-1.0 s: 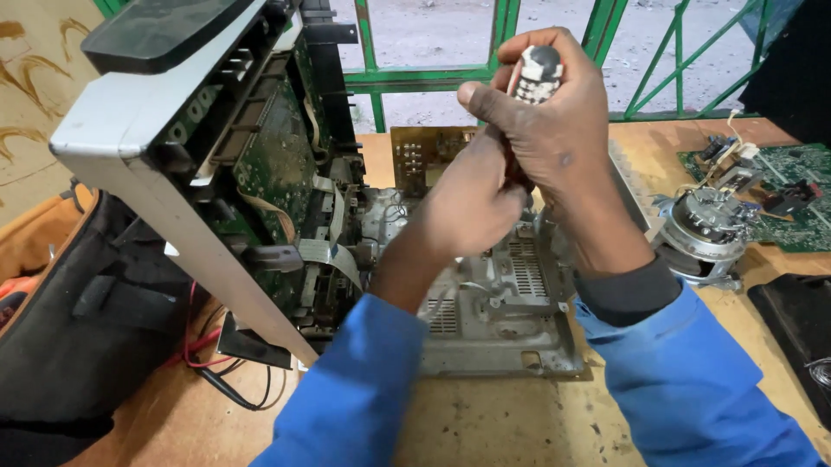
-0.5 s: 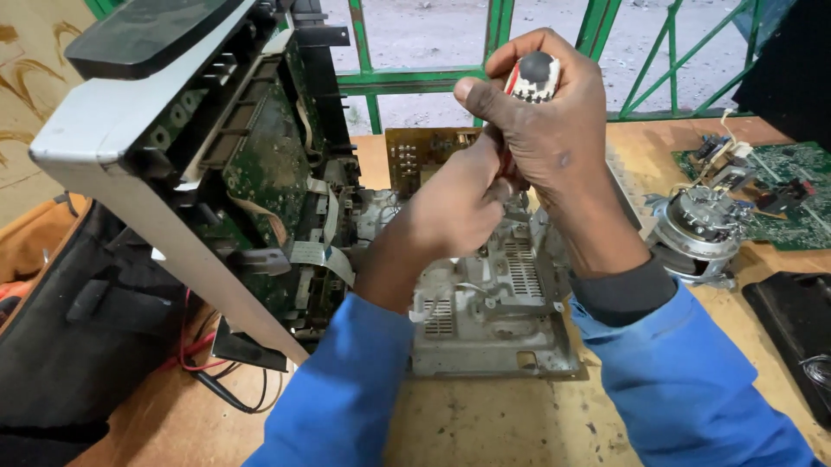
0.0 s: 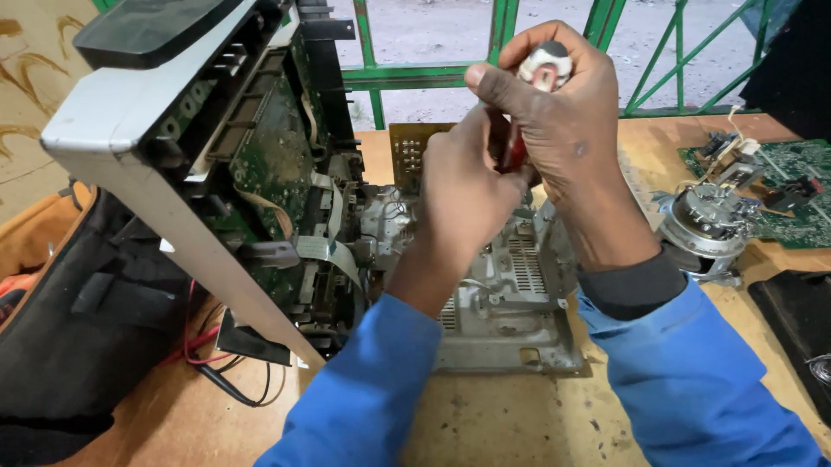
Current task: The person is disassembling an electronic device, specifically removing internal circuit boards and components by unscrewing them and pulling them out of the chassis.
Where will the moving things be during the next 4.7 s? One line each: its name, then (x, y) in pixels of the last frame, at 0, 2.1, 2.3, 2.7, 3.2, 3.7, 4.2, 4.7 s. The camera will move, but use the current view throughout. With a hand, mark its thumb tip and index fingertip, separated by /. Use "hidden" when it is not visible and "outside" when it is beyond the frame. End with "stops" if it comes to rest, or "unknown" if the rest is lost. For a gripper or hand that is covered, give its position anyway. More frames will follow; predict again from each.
stars-and-stripes handled screwdriver: (519, 136) hidden hidden (545, 143) (465, 156) (445, 149) (409, 170) (410, 169)
left hand: (524, 156)/(511, 136) (595, 89)/(620, 75) (503, 149)/(505, 134) (441, 254)/(429, 223) (436, 275)/(437, 266) (439, 303)/(432, 259) (442, 299)/(433, 256) (435, 301)/(436, 254)

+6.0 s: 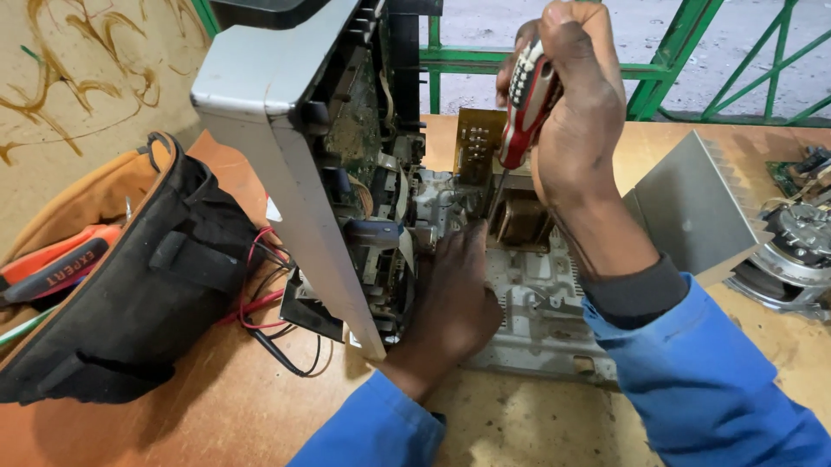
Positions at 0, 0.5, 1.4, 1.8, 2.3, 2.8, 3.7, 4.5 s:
stars-and-stripes handled screwdriver: (518, 136) (503, 127) (518, 140) (498, 132) (510, 132) (506, 141) (738, 128) (700, 146)
left hand: (479, 291)/(484, 222) (479, 297)/(480, 221) (487, 285)/(482, 212) (492, 196)/(494, 164) (489, 185)/(508, 186) (491, 186)/(508, 183) (581, 320)/(568, 321) (579, 320)/(619, 299)
right hand: (565, 36)/(547, 9) (550, 12)/(491, 53) (536, 25)/(518, 48) (522, 10)/(474, 53) (546, 7)/(494, 58) (500, 64)/(506, 61) outside outside/(692, 36)

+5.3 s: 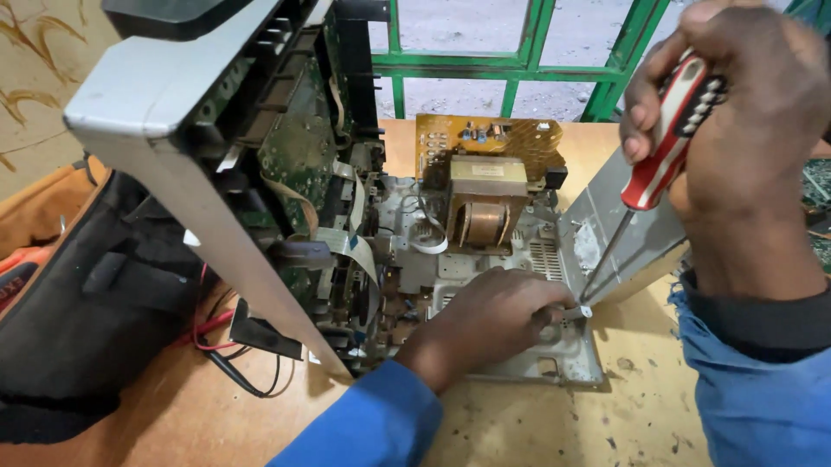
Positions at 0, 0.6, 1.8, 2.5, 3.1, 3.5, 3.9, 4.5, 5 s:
stars-and-stripes handled screwdriver: (649, 179) (631, 138) (587, 130) (595, 129) (611, 102) (590, 110) (616, 111) stops
left hand: (557, 317)/(565, 315) (564, 281)/(553, 224) (544, 274)/(543, 213) (532, 233)/(541, 160) (598, 130)/(614, 114) (623, 134)/(567, 138) (644, 126)/(608, 122) (643, 132)/(597, 100) (646, 126)/(620, 72)
right hand: (705, 23)/(667, 61) (695, 18)/(669, 53) (586, 67)/(624, 38) (586, 68)/(654, 4) (641, 19)/(621, 22) (639, 18)/(612, 9) (643, 20)/(631, 24) (633, 21)/(612, 29) (589, 64)/(617, 23)

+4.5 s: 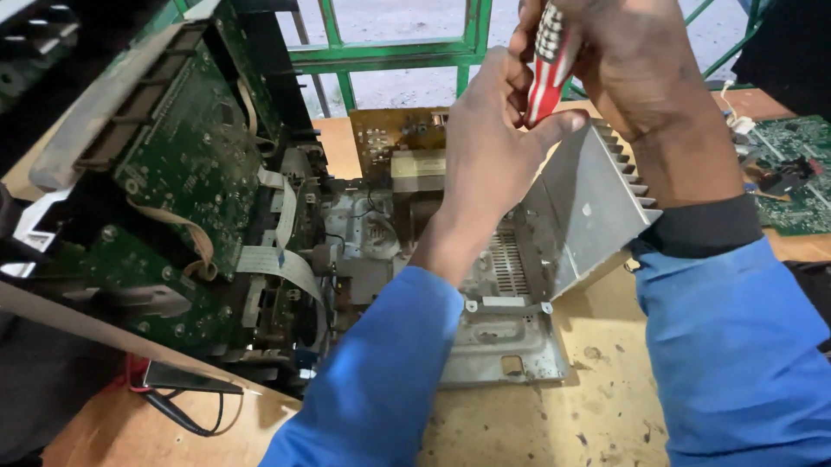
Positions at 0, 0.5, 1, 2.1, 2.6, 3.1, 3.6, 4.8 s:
stars-and-stripes handled screwdriver: (543, 97) (547, 95) (548, 95) (532, 99) (519, 95) (514, 91) (527, 92) (533, 92)
left hand: (583, 113)/(531, 83) (584, 107)/(553, 50) (565, 108)/(561, 72) (499, 126)/(543, 103) (553, 102)/(509, 96) (532, 108)/(532, 58) (533, 114)/(531, 102) (528, 115)/(540, 97)
right hand: outside/(537, 4) (515, 45)/outside (522, 51)/(535, 3) (504, 30)/outside (488, 26)/(539, 11) (487, 52)/(509, 21) (486, 45)/(529, 11) (484, 48)/(534, 24)

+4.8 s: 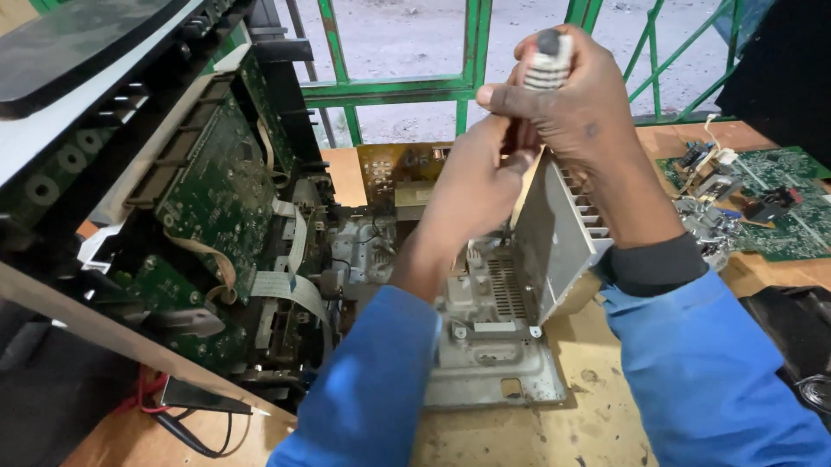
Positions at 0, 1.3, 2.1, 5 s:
stars-and-stripes handled screwdriver: (527, 130) (530, 136) (499, 158) outside
finned aluminium heat sink: (558, 236) (558, 236) (558, 236) (668, 282)
left hand: (523, 150)/(534, 134) (479, 201)/(502, 192) (468, 196)/(483, 189) (706, 308)/(677, 204)
right hand: (482, 92)/(526, 71) (495, 46)/(518, 52) (479, 117)/(499, 85) outside

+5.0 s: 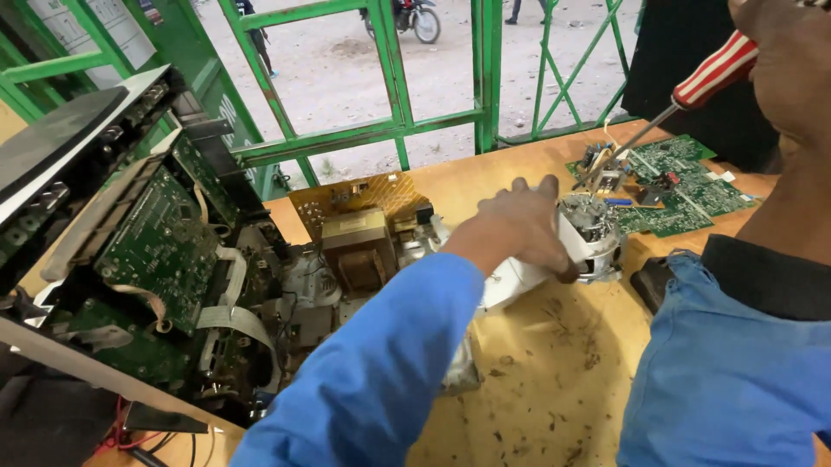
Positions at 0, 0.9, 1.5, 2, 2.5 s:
stars-and-stripes handled screwdriver: (695, 91) (683, 77) (714, 57) (734, 42) (611, 64)
finned aluminium heat sink: (535, 259) (531, 144) (550, 132) (562, 134) (554, 136)
left hand: (576, 277)/(551, 194) (544, 144)/(517, 60) (570, 124)/(535, 69) (578, 143)/(533, 79) (501, 326)/(486, 285)
right hand: (741, 36)/(736, 3) (712, 3)/(755, 13) (761, 20)/(775, 16) outside/(810, 24) outside

